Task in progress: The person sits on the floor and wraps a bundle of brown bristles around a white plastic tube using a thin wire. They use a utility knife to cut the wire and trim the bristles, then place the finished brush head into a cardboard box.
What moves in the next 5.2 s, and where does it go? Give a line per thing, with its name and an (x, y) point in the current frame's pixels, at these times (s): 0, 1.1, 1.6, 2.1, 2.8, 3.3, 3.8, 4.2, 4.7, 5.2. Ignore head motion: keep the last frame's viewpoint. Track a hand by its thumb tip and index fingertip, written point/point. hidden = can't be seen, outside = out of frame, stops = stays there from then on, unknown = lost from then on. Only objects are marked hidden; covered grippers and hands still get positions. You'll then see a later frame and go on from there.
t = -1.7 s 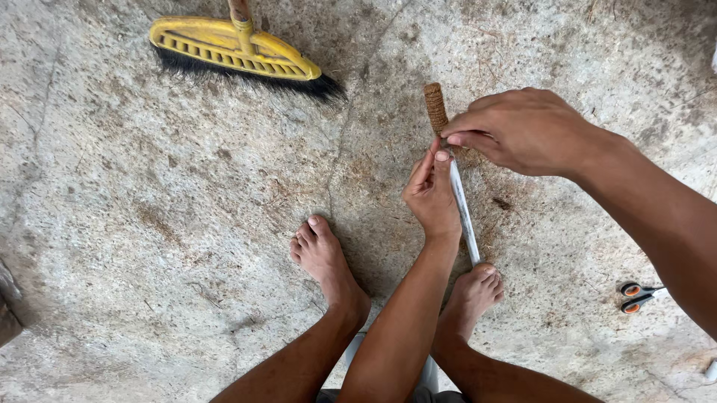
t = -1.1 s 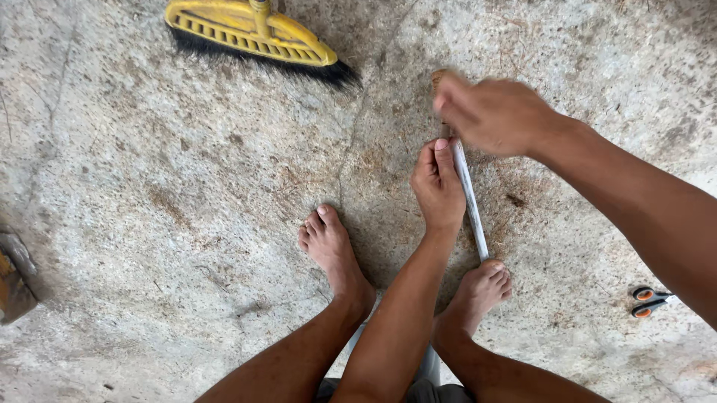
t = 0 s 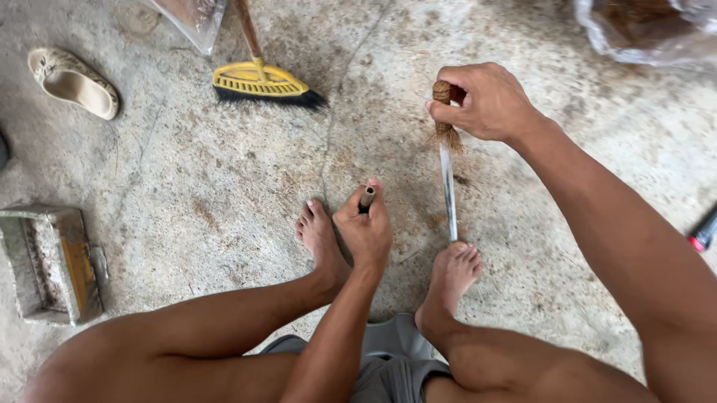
white plastic tube wrapped with brown fiber: (446, 166) outside hidden hidden (716, 308) (554, 199) (599, 197) (599, 197) (595, 201) (578, 142)
small spool of black thread: (366, 199) outside outside outside (578, 303) (565, 135) (573, 102) (587, 140) stops
black utility knife with yellow slider: (705, 229) (705, 229) (705, 229) (705, 229) (705, 229) (705, 229) (705, 229) outside (708, 237) (614, 242)
left hand: (373, 180)/(372, 211) outside unknown
right hand: (431, 108)/(451, 104) outside/(509, 319) unknown

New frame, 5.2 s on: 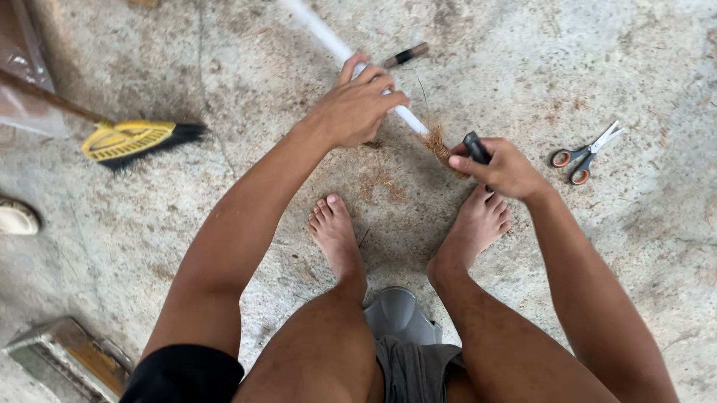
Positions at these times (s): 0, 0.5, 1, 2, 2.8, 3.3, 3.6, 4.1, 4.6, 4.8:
white plastic tube wrapped with brown fiber: (370, 78) (382, 89) (383, 76) (391, 79) (394, 79) (398, 81) (398, 81) (400, 85) (395, 85) (402, 85)
black utility knife with yellow slider: (478, 154) (421, 165) (441, 150) (409, 155) (408, 160) stops
left hand: (384, 111)/(404, 106) (409, 152)/(406, 153) (379, 133)/(387, 137) (383, 143)/(393, 134) (398, 144)/(395, 149) (400, 149)/(394, 148) (400, 150)/(395, 151) (400, 148)/(398, 164) (405, 154)/(402, 145) (401, 153)/(405, 157)
right hand: (453, 159)/(454, 154) (404, 159)/(406, 169) (444, 149)/(431, 139) (417, 163)/(420, 147) (421, 165)/(409, 166) (419, 166)/(422, 150) stops

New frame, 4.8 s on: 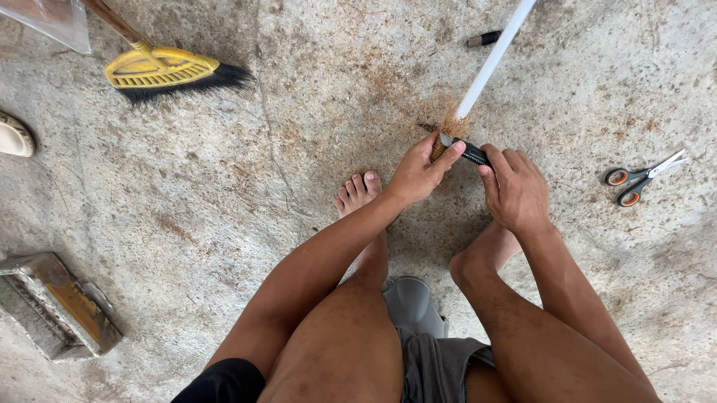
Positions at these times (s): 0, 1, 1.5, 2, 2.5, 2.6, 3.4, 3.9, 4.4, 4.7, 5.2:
black utility knife with yellow slider: (475, 154) (479, 153) (483, 151) (504, 140) (486, 149) (486, 154) (485, 161) (484, 160) (477, 152) (479, 145) (491, 146)
left hand: (461, 144)/(457, 149) (463, 145)/(454, 148) (455, 142)/(452, 130) (461, 141)/(454, 109) (450, 137)/(444, 134) (447, 135)/(443, 139) (437, 134)/(446, 130) (443, 133)/(451, 143) (457, 140)/(450, 141) (461, 136)/(450, 142) (467, 143)/(449, 130)
right hand: (480, 163)/(486, 146) (485, 163)/(492, 147) (490, 161)/(482, 152) (510, 151)/(496, 148) (491, 160)/(486, 161) (485, 161)/(484, 162) (490, 169)/(491, 168) (487, 164)/(491, 155) (484, 160)/(487, 141) (486, 152)/(491, 132) (495, 154)/(486, 152)

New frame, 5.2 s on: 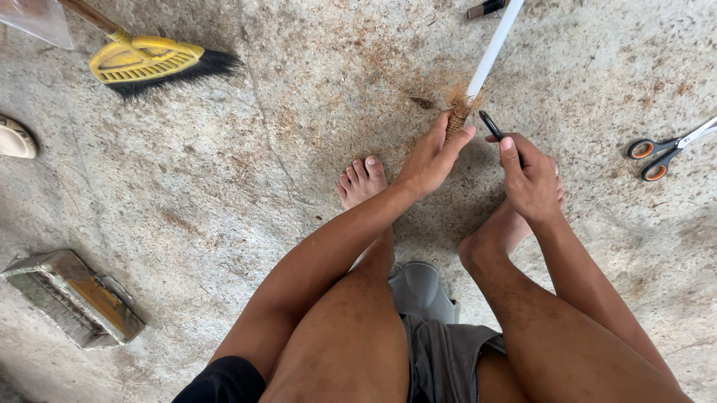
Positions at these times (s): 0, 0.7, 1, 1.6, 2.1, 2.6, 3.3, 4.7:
white plastic tube wrapped with brown fiber: (491, 56) (490, 60) (492, 60) (500, 63) (508, 63) stops
black utility knife with yellow slider: (496, 132) (489, 139) (487, 132) (530, 109) (522, 77) (641, 55) (531, 88) (491, 145)
small tuft of brown fiber trimmings: hidden hidden hidden (479, 111) (479, 109) (599, 58) hidden (529, 127)
left hand: (470, 131)/(452, 116) (466, 127)/(451, 122) (464, 127)/(445, 120) (464, 135)/(451, 117) (469, 138)/(456, 121) (466, 139)/(452, 123) (469, 138)/(457, 123) (480, 131)/(461, 128)
right hand: (501, 141)/(492, 139) (487, 146)/(498, 137) (484, 145)/(503, 125) (489, 128)/(508, 131) (491, 101)/(493, 113) (601, 67)/(609, 70) (496, 110)/(501, 112) (492, 159)/(504, 138)

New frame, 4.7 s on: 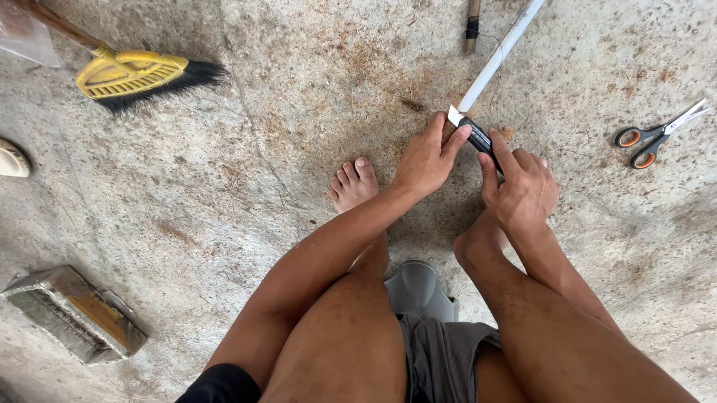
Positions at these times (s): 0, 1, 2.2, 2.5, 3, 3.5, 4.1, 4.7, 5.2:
white plastic tube wrapped with brown fiber: (495, 62) (498, 64) (535, 107) (535, 107) (535, 107) (484, 51) outside stops
black utility knife with yellow slider: (481, 141) (498, 83) (643, 170) outside (685, 196) (598, 83) (639, 101) stops
left hand: (469, 128)/(450, 126) (455, 131)/(452, 131) (377, 185)/(384, 176) (363, 235)/(369, 227) (354, 228)/(352, 220) (427, 101)/(436, 74) (315, 56)/(298, 19) (380, 127)/(383, 103) (252, 275)/(300, 238)
right hand: (482, 156)/(494, 133) (475, 110)/(479, 111) (627, 168)/(628, 173) (707, 169)/(689, 176) (662, 167)/(654, 164) (561, 101)/(593, 77) (478, 95)/(477, 71) (514, 105)/(519, 94) (605, 213)/(561, 194)

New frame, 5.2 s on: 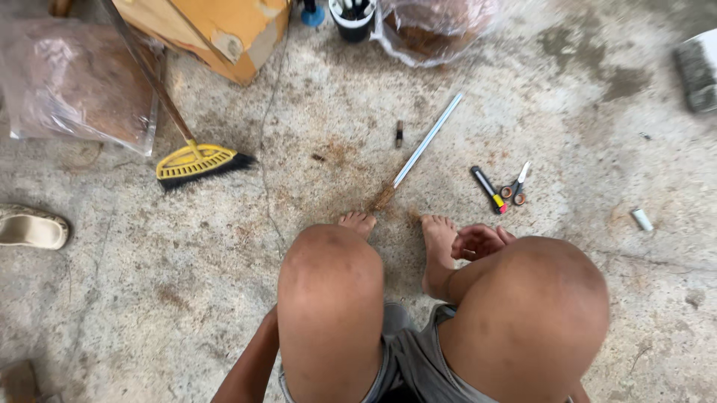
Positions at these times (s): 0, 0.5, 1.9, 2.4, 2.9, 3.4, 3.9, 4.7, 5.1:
clear plastic bag of coconut fiber: (435, 25) (435, 25) (435, 25) (458, 32) (458, 42) (463, 55) (467, 57) (458, 54) (458, 59)
bunch of loose brown coconut fiber: hidden hidden hidden (475, 46) (456, 59) (452, 69) (452, 81) (448, 86) (449, 92)
left hand: (288, 247)/(314, 241) (207, 257)/(262, 246) (368, 197)/(362, 198) (451, 59)/(453, 27) (433, 66)/(436, 56) (436, 56)/(429, 52) (443, 72)/(437, 52) (446, 73)/(439, 71) (441, 74)/(438, 73)
right hand: (463, 227)/(444, 227) (482, 236)/(440, 236) (485, 76)/(487, 33) (501, 24)/(494, 24) (489, 28)/(498, 33) (449, 87)/(447, 96) (453, 96)/(455, 97) (438, 93)/(441, 100) (438, 97)/(444, 105)

